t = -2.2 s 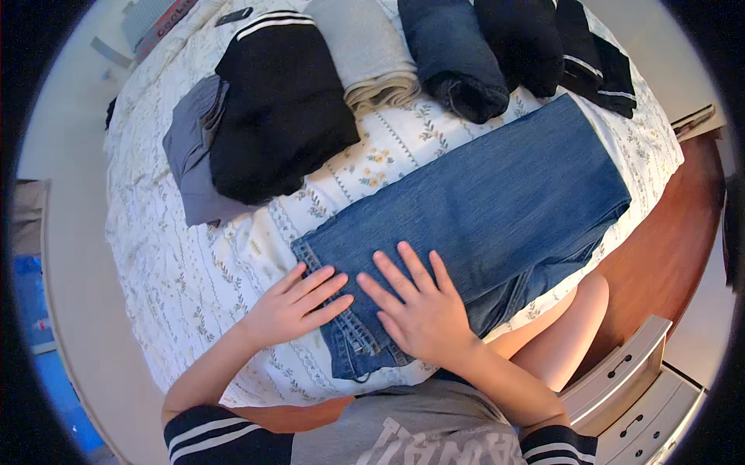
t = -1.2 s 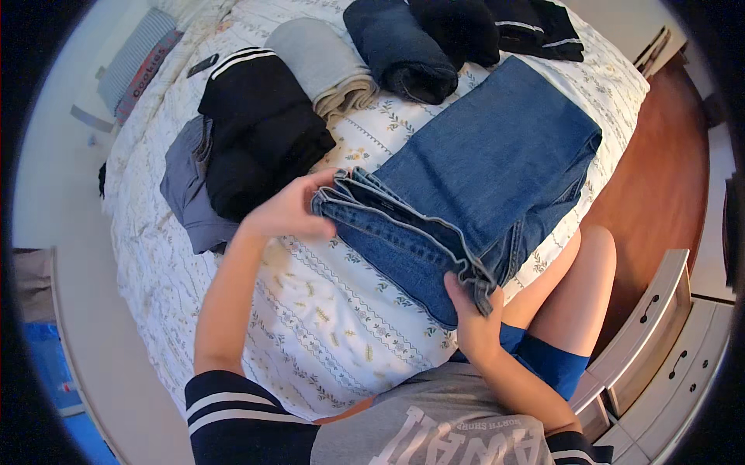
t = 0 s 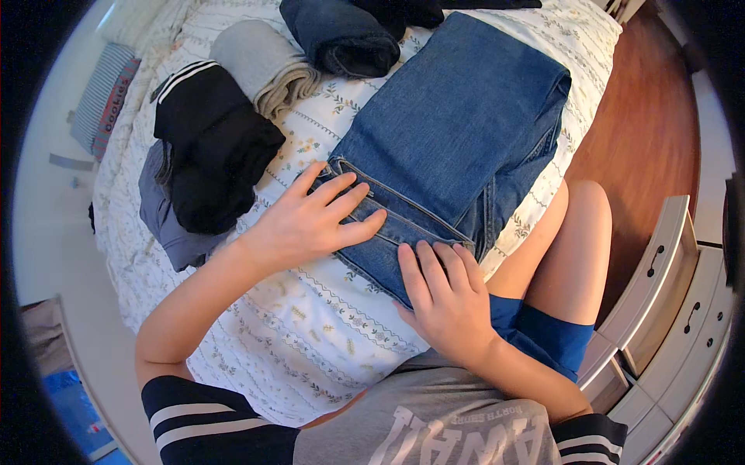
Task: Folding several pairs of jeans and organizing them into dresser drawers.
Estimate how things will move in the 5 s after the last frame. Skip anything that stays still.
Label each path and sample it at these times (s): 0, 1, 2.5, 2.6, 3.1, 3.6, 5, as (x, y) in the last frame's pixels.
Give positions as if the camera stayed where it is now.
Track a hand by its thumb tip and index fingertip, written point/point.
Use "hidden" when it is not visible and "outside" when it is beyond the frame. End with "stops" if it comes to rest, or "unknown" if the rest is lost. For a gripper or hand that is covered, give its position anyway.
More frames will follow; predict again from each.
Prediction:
blue jeans: (442, 163) (464, 139) stops
left hand: (348, 229)/(375, 218) (411, 194)/(402, 166) (452, 216)/(468, 190) (457, 211)/(470, 190) (463, 203)/(471, 193) (452, 217)/(469, 194) (462, 199)/(466, 189)
right hand: (409, 300)/(408, 255) (470, 259)/(479, 209) (483, 199)/(491, 176) (488, 184)/(503, 147) (554, 86)/(553, 71) (516, 194)/(517, 180) (504, 204)/(494, 177)

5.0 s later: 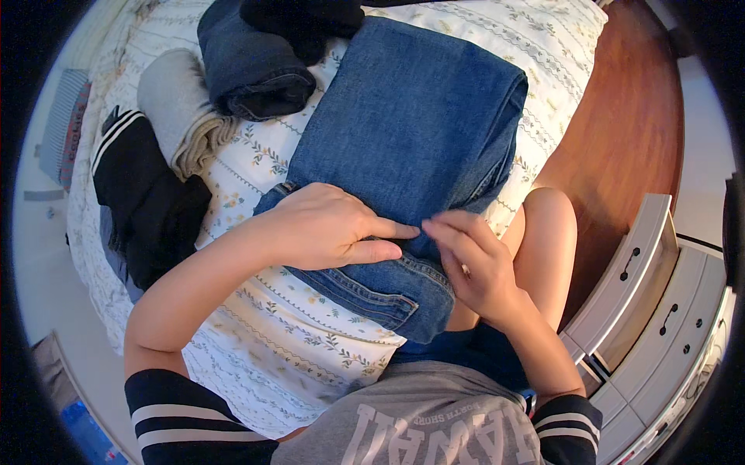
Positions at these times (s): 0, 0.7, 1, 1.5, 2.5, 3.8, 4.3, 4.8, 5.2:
blue jeans: (396, 174) (398, 166) (404, 165) (410, 162) (407, 165) (403, 144) (410, 105) (419, 100) (448, 166)
left hand: (392, 255)/(404, 232) (392, 219)/(362, 205) (327, 277)/(333, 207) (313, 248)/(339, 188) (323, 259)/(351, 210) (394, 168)/(364, 137) (367, 131)/(381, 69) (362, 125)/(376, 69) (410, 211)/(409, 167)
right hand: (446, 250)/(430, 227) (392, 297)/(381, 252) (417, 300)/(403, 226) (482, 225)/(482, 206) (485, 192)/(506, 186) (426, 233)/(423, 156) (455, 132)/(479, 60) (506, 196)/(503, 171) (542, 229)/(536, 183)

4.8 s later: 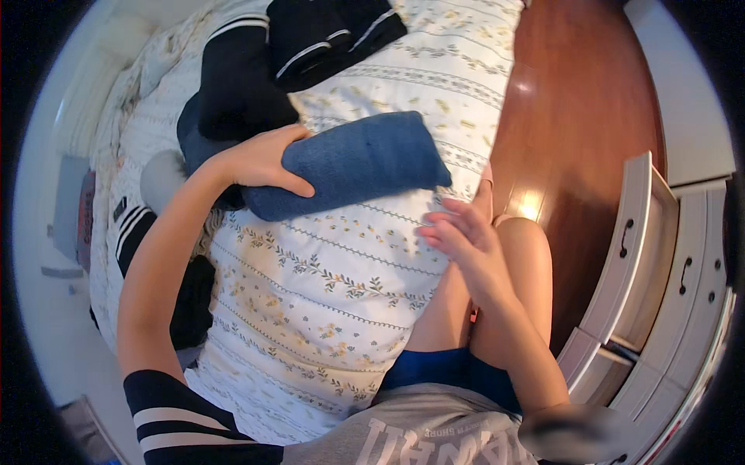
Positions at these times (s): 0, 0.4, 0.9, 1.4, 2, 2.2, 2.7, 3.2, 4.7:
blue jeans: (352, 165) (386, 221) (519, 374) (551, 384) (581, 415) (564, 436) (549, 437) (531, 448) (536, 437)
flat red box: hidden (541, 433) (541, 433) (541, 433) (541, 433) (541, 433) (542, 422) (579, 456) (579, 456)
left hand: (308, 201)/(315, 147) (343, 262)/(355, 224) (486, 415)/(521, 359) (527, 410)/(547, 361) (575, 422)/(576, 388) (561, 444)/(564, 422) (547, 442)/(549, 425) (537, 450)/(524, 443) (516, 425)/(536, 419)
right hand: (438, 226)/(442, 203) (465, 247)/(477, 202) (578, 420)/(618, 417) (613, 401)/(615, 401) (553, 449)/(556, 439) (545, 451)/(537, 442) (515, 424)/(514, 423) (519, 447)/(521, 433) (540, 425)/(552, 428)

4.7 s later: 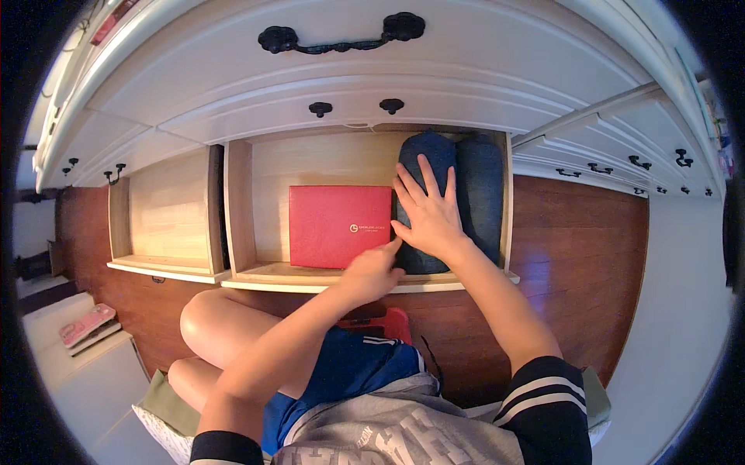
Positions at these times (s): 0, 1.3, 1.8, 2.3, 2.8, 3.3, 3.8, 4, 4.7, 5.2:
blue jeans: (425, 200) (433, 193) (432, 195) (437, 194) (435, 200) (435, 195) (430, 184) (430, 184) hidden hidden
flat red box: (340, 226) (343, 222) (341, 225) (354, 226) (355, 225) (358, 225) (363, 217) (351, 217) hidden hidden
left hand: (403, 272)/(396, 220) (330, 224)/(302, 206) (326, 225)/(300, 208) (341, 235)/(313, 214) (344, 250)/(312, 216) (347, 249)/(309, 206) (354, 251)/(307, 205) (347, 246)/(314, 209) outside outside
right hand: (396, 220)/(398, 183) (412, 232)/(462, 186) (411, 231)/(462, 187) (417, 222)/(463, 186) (406, 184)/(411, 147) (412, 243)/(417, 197) (403, 257)/(408, 213) (376, 243)/(369, 203) (236, 453)/(230, 457) outside

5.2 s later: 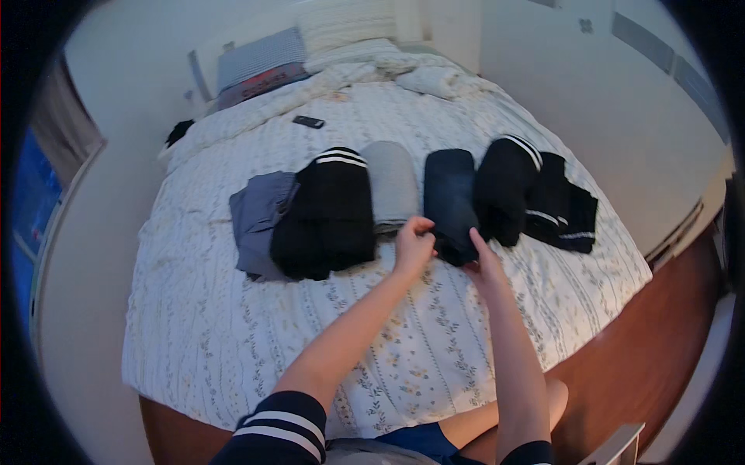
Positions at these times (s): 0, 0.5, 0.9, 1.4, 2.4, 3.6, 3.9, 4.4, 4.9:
dark navy jeans: (451, 203) (436, 248) (452, 294) (468, 348) (442, 359) (445, 332) (449, 332) (444, 323) (431, 338)
left hand: (430, 236)/(431, 224) (379, 274)/(399, 278) unknown
right hand: (474, 229)/(463, 237) (450, 325)/(467, 280) (453, 353)/(488, 310) (575, 289)/(562, 284) (587, 306)/(583, 304) (505, 370)/(504, 366) (434, 419)/(455, 412) (484, 406)/(488, 403) (563, 328)/(568, 299)

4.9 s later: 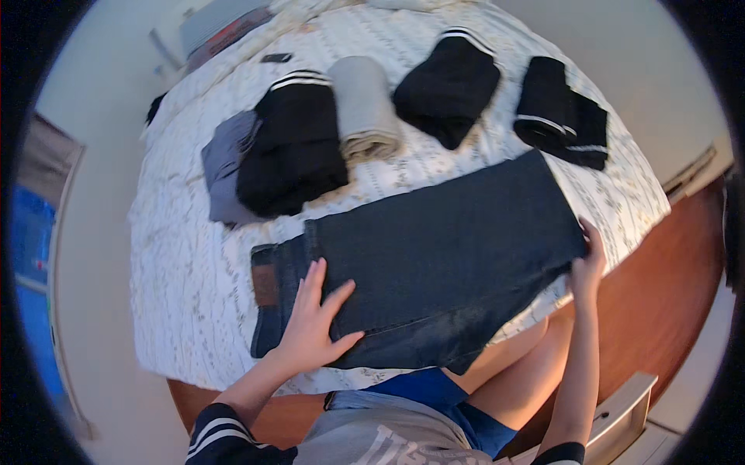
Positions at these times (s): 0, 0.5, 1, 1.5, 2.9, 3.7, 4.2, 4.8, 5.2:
dark navy jeans: (425, 267) (417, 275) (416, 279) (414, 270) (445, 269) (437, 264) (430, 271) (431, 270) (438, 258)
left hand: (358, 335)/(351, 282) (348, 288)/(335, 250) (332, 256)/(335, 253) (318, 263)/(313, 245) (410, 305)/(408, 251) (410, 346)/(445, 329) (402, 357)/(417, 332) (417, 285)/(417, 282) (430, 313)/(434, 297)
right hand: (576, 254)/(580, 220) (586, 255)/(583, 227) (575, 266)/(586, 226) (580, 266)/(576, 228) (527, 162)/(537, 166) (463, 366)/(449, 342) (449, 359)/(458, 337) (442, 314)/(452, 309) (450, 302)/(452, 294)

